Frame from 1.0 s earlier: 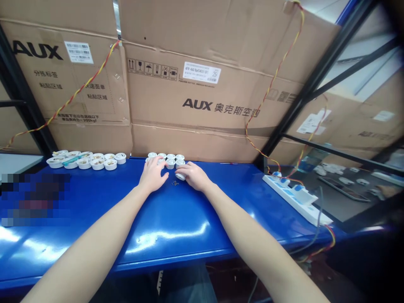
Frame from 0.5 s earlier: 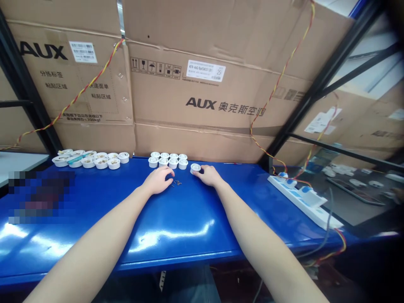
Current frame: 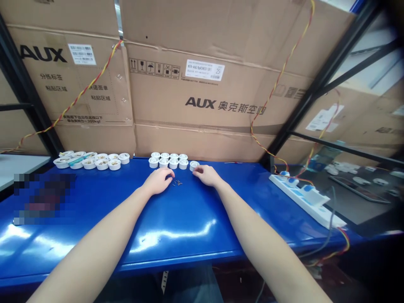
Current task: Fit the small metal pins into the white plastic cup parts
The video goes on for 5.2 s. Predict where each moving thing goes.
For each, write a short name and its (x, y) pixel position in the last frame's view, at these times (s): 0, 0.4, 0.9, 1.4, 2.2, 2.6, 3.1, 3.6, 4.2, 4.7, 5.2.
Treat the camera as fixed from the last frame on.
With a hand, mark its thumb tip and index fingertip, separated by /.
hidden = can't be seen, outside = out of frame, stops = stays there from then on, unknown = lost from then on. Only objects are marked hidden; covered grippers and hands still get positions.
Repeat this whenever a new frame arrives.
white plastic cup part: (194, 166) (195, 166) (195, 166) (195, 166) (174, 165) (165, 165) (167, 167) (168, 168) stops
left hand: (172, 178)/(175, 178) (171, 178)/(175, 179) (171, 180)/(175, 180) (172, 180)/(175, 180) (173, 172)/(175, 154) (167, 169)/(166, 155) (169, 171)/(171, 159) (169, 172)/(171, 159) (170, 173)/(173, 160) stops
right hand: (194, 173)/(194, 174) (190, 177)/(193, 180) (189, 178)/(193, 180) (195, 169)/(196, 159) (174, 172)/(176, 157) (176, 185)/(172, 186) (176, 186)/(173, 186) (182, 178)/(179, 180) (178, 186)/(176, 187) (177, 192)/(175, 190) (176, 186)/(176, 189)

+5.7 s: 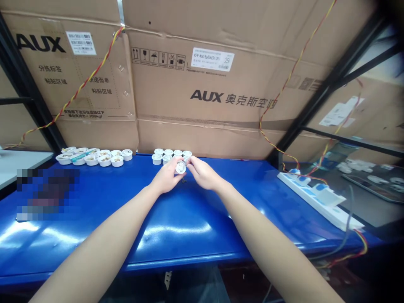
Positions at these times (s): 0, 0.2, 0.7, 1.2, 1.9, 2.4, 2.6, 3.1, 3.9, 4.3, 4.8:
white plastic cup part: (181, 167) (179, 166) (180, 166) (177, 166) (178, 167) (179, 167) (178, 167) (203, 170) (213, 169) stops
white plastic cup part: (157, 159) (157, 159) (157, 159) (157, 159) (157, 159) (157, 159) (157, 159) (155, 159) (170, 167) stops
left hand: (185, 172)/(186, 161) (185, 172)/(181, 160) (182, 165)/(183, 161) (175, 167)/(182, 159) (177, 170)/(185, 159) (177, 171)/(184, 153) (177, 170)/(183, 154) (161, 167)/(159, 157) (173, 172)/(173, 166) stops
right hand: (187, 165)/(187, 168) (188, 163)/(189, 167) (188, 163)/(189, 166) (185, 161)/(185, 165) (185, 162)/(184, 166) (178, 173)/(182, 163) (178, 174)/(181, 161) (199, 170)/(204, 166) (181, 179)/(177, 179) stops

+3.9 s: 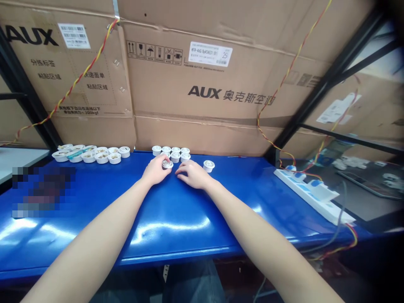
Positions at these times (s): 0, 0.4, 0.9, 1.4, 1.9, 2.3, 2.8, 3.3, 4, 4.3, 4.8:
white plastic cup part: (167, 165) (167, 166) (169, 166) (173, 164) (177, 168) (177, 168) (179, 167) (187, 163) (219, 175) (222, 173) (222, 173)
white plastic cup part: (165, 156) (165, 156) (165, 156) (165, 156) (165, 156) (165, 156) (165, 156) (165, 156) (163, 160) (168, 166) (170, 167)
left hand: (171, 169)/(171, 164) (171, 169)/(171, 165) (171, 169)/(171, 164) (174, 169)/(177, 157) (178, 173)/(184, 161) (179, 175)/(183, 161) (181, 174)/(182, 158) (181, 172)/(182, 157) (166, 166)/(164, 161) (172, 169)/(169, 165) (174, 170)/(173, 165)
right hand: (178, 176)/(175, 176) (178, 177)/(175, 177) (178, 177)/(177, 178) (180, 166)/(180, 167) (181, 167)/(180, 168) (180, 169)/(179, 170) (178, 173)/(175, 163) (184, 167)/(185, 159) (207, 163)/(209, 158) (186, 174)/(180, 174) (185, 180)/(180, 180)

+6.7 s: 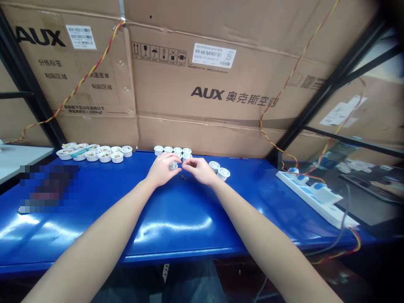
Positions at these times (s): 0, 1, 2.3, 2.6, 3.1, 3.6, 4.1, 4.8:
white plastic cup part: (173, 166) (179, 166) (184, 165) (194, 162) (199, 164) (205, 164) (218, 169) (218, 169)
left hand: (180, 168)/(182, 163) (180, 172)/(182, 161) (183, 171)/(187, 157) (174, 166)/(176, 156) (175, 168)/(176, 155) (173, 166)/(171, 163) (175, 167)/(173, 161) (175, 170)/(176, 159)
right hand: (183, 166)/(182, 168) (183, 166)/(183, 168) (179, 170)/(182, 159) (190, 163)/(194, 159) (195, 164)/(197, 160) (203, 163)/(203, 158) (183, 179)/(187, 180) (186, 181)/(187, 180)

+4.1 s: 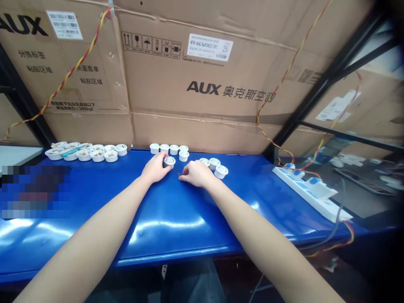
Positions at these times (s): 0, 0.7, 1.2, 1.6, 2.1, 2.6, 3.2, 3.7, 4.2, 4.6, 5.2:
white plastic cup part: (169, 162) (170, 162) (176, 164) (176, 165) (180, 164) (185, 161) (202, 161) stops
white plastic cup part: (184, 156) (184, 156) (184, 156) (184, 156) (184, 156) (184, 156) (184, 156) (171, 161) stops
left hand: (171, 165)/(169, 159) (172, 168)/(172, 156) (176, 169)/(180, 158) (178, 171)/(181, 160) (181, 169)/(183, 158) (181, 169)/(181, 153) (172, 167)/(175, 157) (169, 167)/(176, 155) (170, 168)/(175, 160) stops
right hand: (180, 178)/(184, 178) (182, 179)/(184, 179) (179, 163)/(179, 164) (180, 165)/(179, 166) (181, 162)/(186, 160) (180, 164)/(182, 156) (194, 162)/(200, 153) (185, 166)/(180, 155) (181, 173)/(176, 173) (181, 174)/(177, 174) (181, 174)/(180, 174)

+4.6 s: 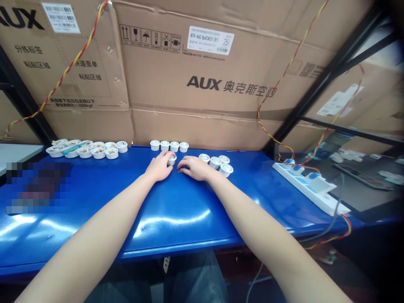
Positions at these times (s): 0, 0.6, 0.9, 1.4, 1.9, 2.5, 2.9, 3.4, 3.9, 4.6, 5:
white plastic cup part: (172, 159) (173, 160) (173, 159) (175, 157) (176, 159) (177, 159) (178, 159) (179, 158) (179, 159) (179, 157) (189, 159)
left hand: (171, 165)/(176, 157) (172, 165)/(176, 155) (173, 163)/(175, 154) (176, 163)/(178, 150) (177, 162)/(180, 152) (180, 162)/(181, 155) (180, 162)/(181, 155) (180, 162)/(182, 154) (180, 163)/(182, 155) (179, 162)/(181, 153) (162, 153)/(160, 148)
right hand: (181, 170)/(178, 170) (182, 170)/(180, 170) (183, 168)/(181, 169) (182, 160)/(182, 161) (180, 159)/(180, 161) (179, 159)/(181, 161) (178, 158)/(183, 158) (178, 158)/(182, 153) (178, 159)/(181, 155) (174, 165)/(176, 151) (186, 159)/(186, 151)

